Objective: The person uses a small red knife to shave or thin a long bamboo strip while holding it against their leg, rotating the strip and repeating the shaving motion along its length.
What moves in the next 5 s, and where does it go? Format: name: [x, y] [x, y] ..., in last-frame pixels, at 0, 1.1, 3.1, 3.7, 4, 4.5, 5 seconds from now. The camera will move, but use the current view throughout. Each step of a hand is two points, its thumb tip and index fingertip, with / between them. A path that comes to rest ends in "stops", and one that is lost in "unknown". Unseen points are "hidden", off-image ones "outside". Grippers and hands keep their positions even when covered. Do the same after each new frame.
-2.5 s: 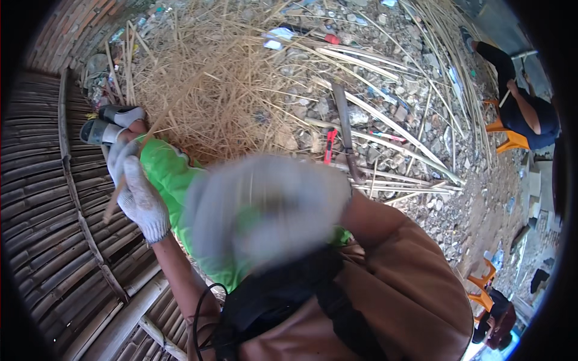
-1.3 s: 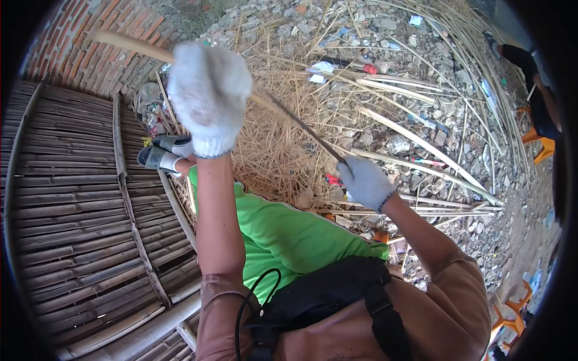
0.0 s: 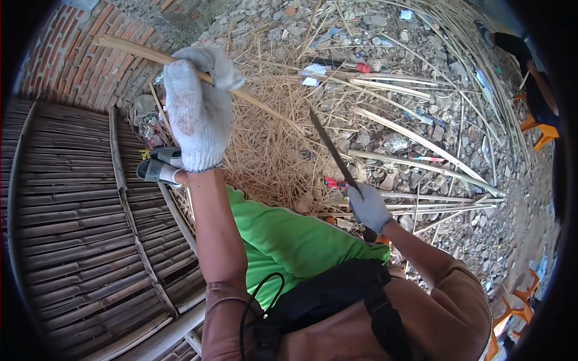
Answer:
thin bamboo strip: [226, 88] [211, 102] [224, 95] [228, 112] [221, 120] [235, 133] [248, 207]
dark machete: [337, 158] [334, 162] [317, 148] [309, 139] [315, 144] [347, 158] [365, 150]
left hand: [175, 69]/[211, 64] [178, 95]/[202, 83] [206, 75]/[196, 79] [208, 107]/[201, 99] [206, 117]/[202, 101] [204, 132]/[202, 119] [197, 251]/[205, 248]
right hand: [349, 189]/[350, 197] [343, 176]/[347, 185] [325, 171]/[332, 173] [321, 162]/[327, 168] [328, 163]/[334, 167] [351, 176]/[356, 175] [367, 179]/[370, 174]

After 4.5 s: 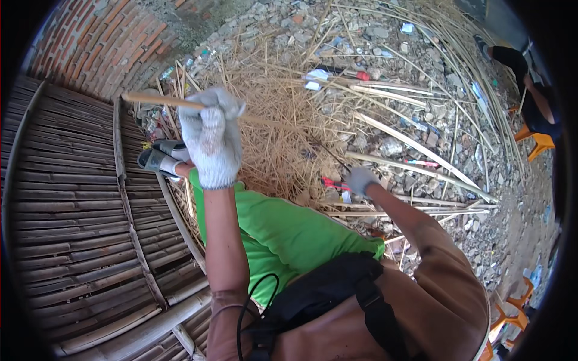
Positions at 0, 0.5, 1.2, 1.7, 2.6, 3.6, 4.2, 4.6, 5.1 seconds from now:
thin bamboo strip: [239, 117] [245, 194] [268, 238] [271, 216] [267, 203] [293, 214] [291, 218] [294, 224] [282, 229]
dark machete: [338, 161] [351, 154] stops
small red knife: [335, 184] [335, 184] [302, 190] [210, 233] [220, 232] [222, 247] [215, 249] [216, 245] [225, 233]
left hand: [213, 113]/[210, 105] [195, 233]/[202, 233] [252, 289]/[257, 273] [269, 271]/[271, 263] [269, 248]/[276, 248] [262, 277]/[261, 255] [264, 275]/[261, 251] [273, 269]/[271, 243] [295, 281]/[294, 255]
right hand: [342, 177]/[346, 176] [357, 180]/[360, 175] [340, 184]/[345, 180] [308, 179]/[297, 163] [279, 200]/[293, 193] [275, 191]/[281, 186] [272, 194]/[279, 189] [275, 192]/[282, 186] [270, 197]/[277, 194]

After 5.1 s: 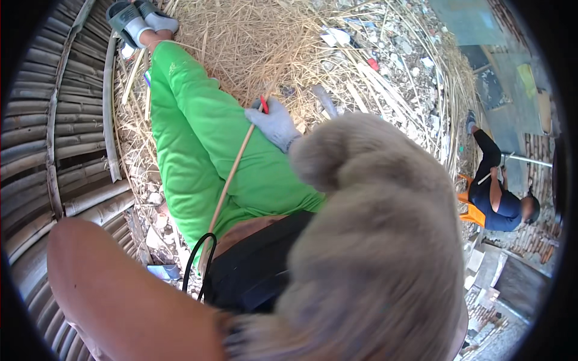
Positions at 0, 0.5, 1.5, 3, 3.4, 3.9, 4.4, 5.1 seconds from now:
thin bamboo strip: [242, 149] [258, 115] [248, 118] [246, 99] [249, 92] [241, 106] [241, 105] [234, 114]
small red knife: [265, 105] [282, 92] [271, 103] [262, 85] [269, 90] [262, 92] [259, 94] [258, 95]
left hand: [330, 219]/[346, 184] [247, 144]/[238, 131] [234, 151]/[238, 162] [231, 154]/[234, 161] [232, 140]/[235, 145] [219, 159]/[221, 159] [217, 157]/[217, 158] [202, 186]/[201, 185]
right hand: [251, 107]/[258, 109] [262, 87]/[262, 95] [264, 107]/[277, 111] [257, 92]/[272, 90] [261, 95]/[276, 100] [252, 94]/[271, 101] [247, 96]/[269, 104] [247, 97]/[268, 107]

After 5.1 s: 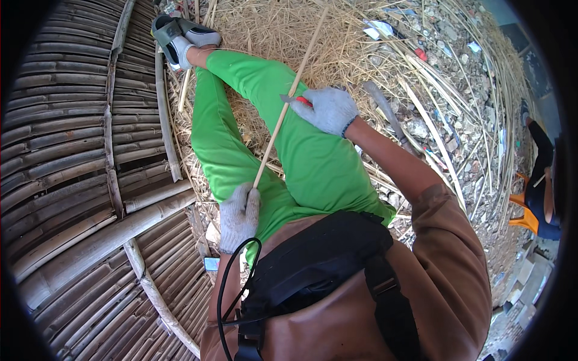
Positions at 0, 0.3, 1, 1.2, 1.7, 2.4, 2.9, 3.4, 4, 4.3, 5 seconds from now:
thin bamboo strip: [280, 122] [279, 127] [278, 125] [283, 109] [276, 128] [280, 118] [282, 109] [272, 130] [284, 104] [273, 131] [283, 106]
left hand: [254, 191]/[253, 190] [253, 200]/[257, 202] [247, 204]/[247, 201] [256, 179]/[255, 177] [247, 213]/[247, 208] [248, 198]/[251, 198] [256, 172]/[257, 173] [239, 214]/[239, 211] [257, 160]/[262, 168] [235, 216]/[238, 221] [252, 165]/[253, 167]

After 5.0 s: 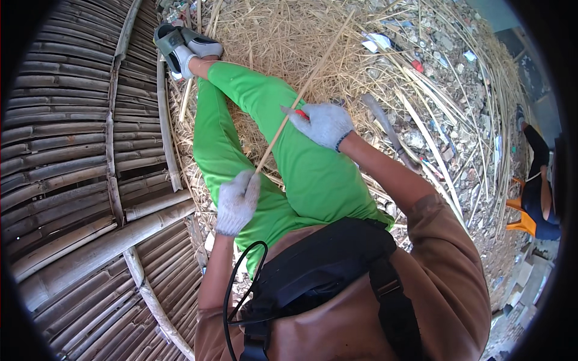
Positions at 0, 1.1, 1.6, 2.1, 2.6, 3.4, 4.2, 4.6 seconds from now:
thin bamboo strip: [286, 119] [271, 146] [280, 124] [269, 147] [278, 129] [272, 141] [270, 143] [281, 116]
left hand: [255, 176]/[255, 179] [234, 223]/[234, 223] [248, 187]/[244, 187] [227, 231]/[226, 231] [242, 203]/[246, 206] [227, 226]/[228, 227] [225, 234]/[226, 237] [242, 184]/[241, 184]

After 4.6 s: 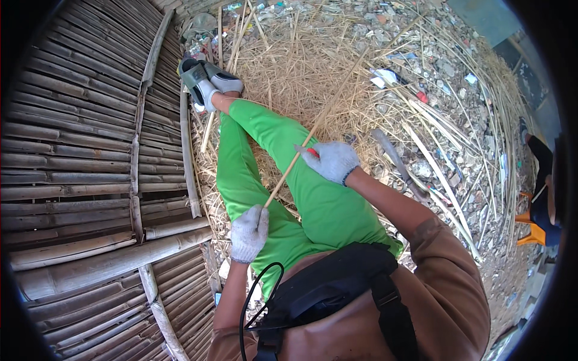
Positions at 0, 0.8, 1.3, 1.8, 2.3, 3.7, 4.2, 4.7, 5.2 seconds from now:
thin bamboo strip: [300, 152] [299, 151] [285, 178] [298, 153] [287, 177] [295, 156] [286, 169] [291, 162] [286, 168]
left hand: [264, 212]/[262, 213] [262, 214]/[261, 216] [238, 261]/[236, 260] [261, 214]/[260, 214] [242, 261]/[242, 259] [252, 216]/[252, 217] [239, 245]/[239, 246] [247, 229]/[245, 230] [237, 245]/[237, 245]

